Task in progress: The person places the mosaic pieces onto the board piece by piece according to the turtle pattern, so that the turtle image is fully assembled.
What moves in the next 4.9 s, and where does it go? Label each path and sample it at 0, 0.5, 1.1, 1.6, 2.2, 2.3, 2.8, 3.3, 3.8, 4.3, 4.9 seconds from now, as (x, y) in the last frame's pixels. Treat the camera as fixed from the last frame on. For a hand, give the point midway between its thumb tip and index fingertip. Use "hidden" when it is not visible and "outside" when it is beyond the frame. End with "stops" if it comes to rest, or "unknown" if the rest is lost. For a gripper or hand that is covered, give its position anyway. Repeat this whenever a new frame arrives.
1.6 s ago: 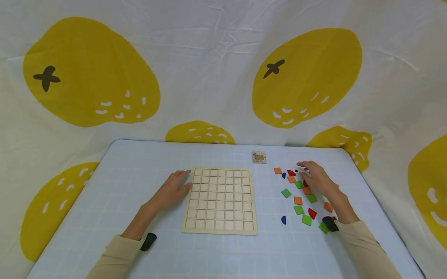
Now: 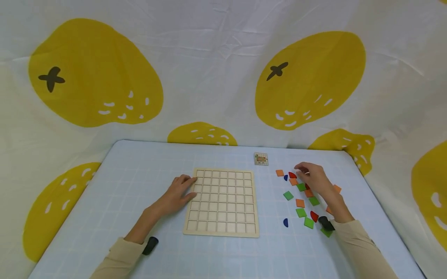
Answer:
white round eye piece: (297, 171) (285, 171) (268, 169) (251, 170) (233, 171) (230, 170) (218, 175) (206, 177) (200, 180) stops
right hand: (297, 172) (286, 170) (269, 168) (252, 169) (233, 169) (230, 169) (217, 174) (206, 177) (200, 179) (200, 179) (211, 181)

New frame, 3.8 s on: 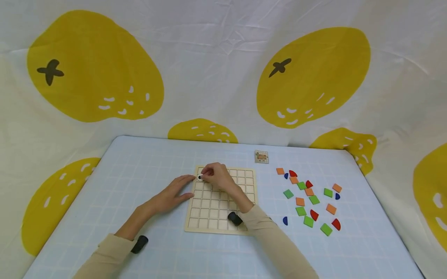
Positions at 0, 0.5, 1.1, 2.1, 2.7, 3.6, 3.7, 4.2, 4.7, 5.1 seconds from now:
dark green square tile: (288, 194) (288, 194) (288, 194) hidden hidden (288, 192) (288, 192) (285, 190) (269, 183) (254, 181)
right hand: (200, 177) (200, 177) (211, 178) (247, 174) (270, 180) (285, 193) (285, 193) (282, 190) (268, 183) (252, 181)

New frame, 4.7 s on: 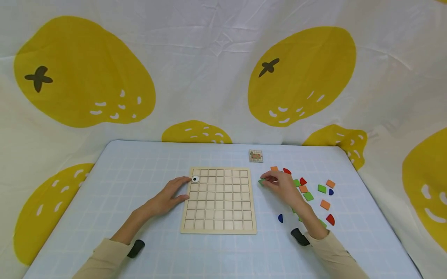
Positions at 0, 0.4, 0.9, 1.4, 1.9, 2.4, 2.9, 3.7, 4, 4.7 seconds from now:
dark green square tile: (263, 182) (247, 180) (224, 180) (208, 183) (199, 186) (195, 188) stops
right hand: (262, 182) (246, 180) (222, 180) (208, 181) (198, 185) (195, 187) (194, 186) (190, 187) (192, 186) (210, 186)

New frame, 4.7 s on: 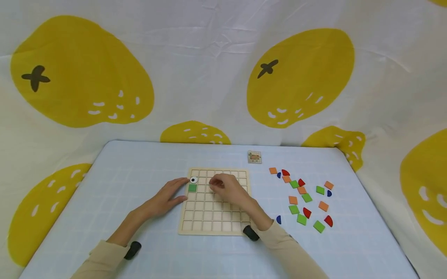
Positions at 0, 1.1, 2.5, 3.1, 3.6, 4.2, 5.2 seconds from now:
red quarter-circle tile: (301, 183) (301, 183) (301, 183) (301, 183) (301, 183) (301, 182) (286, 175)
right hand: (208, 187) (247, 187) (294, 195) (300, 187) (302, 184) (300, 184) (286, 177)

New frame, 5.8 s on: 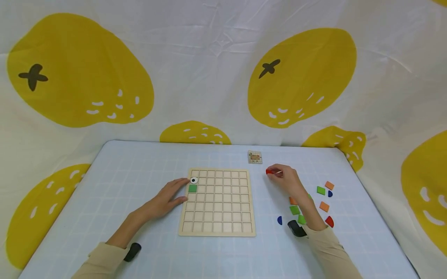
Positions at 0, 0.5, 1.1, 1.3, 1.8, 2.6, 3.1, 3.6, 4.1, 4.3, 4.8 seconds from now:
red quarter-circle tile: (269, 171) (253, 171) (237, 173) (232, 174) (221, 171) (203, 178) stops
right hand: (268, 174) (252, 173) (235, 174) (229, 174) (217, 173) (200, 179) (199, 180) (200, 181) (207, 180) (213, 181) (236, 180)

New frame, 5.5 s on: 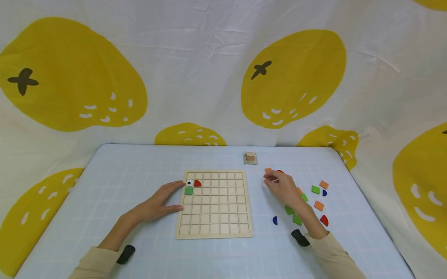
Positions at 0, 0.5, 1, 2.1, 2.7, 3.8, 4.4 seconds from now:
light green square tile: (287, 185) (287, 185) (287, 186) (274, 181) (257, 177) (219, 179) (201, 185)
right hand: (265, 181) (283, 185) (287, 188) (274, 183) (256, 178) (219, 179) (201, 184)

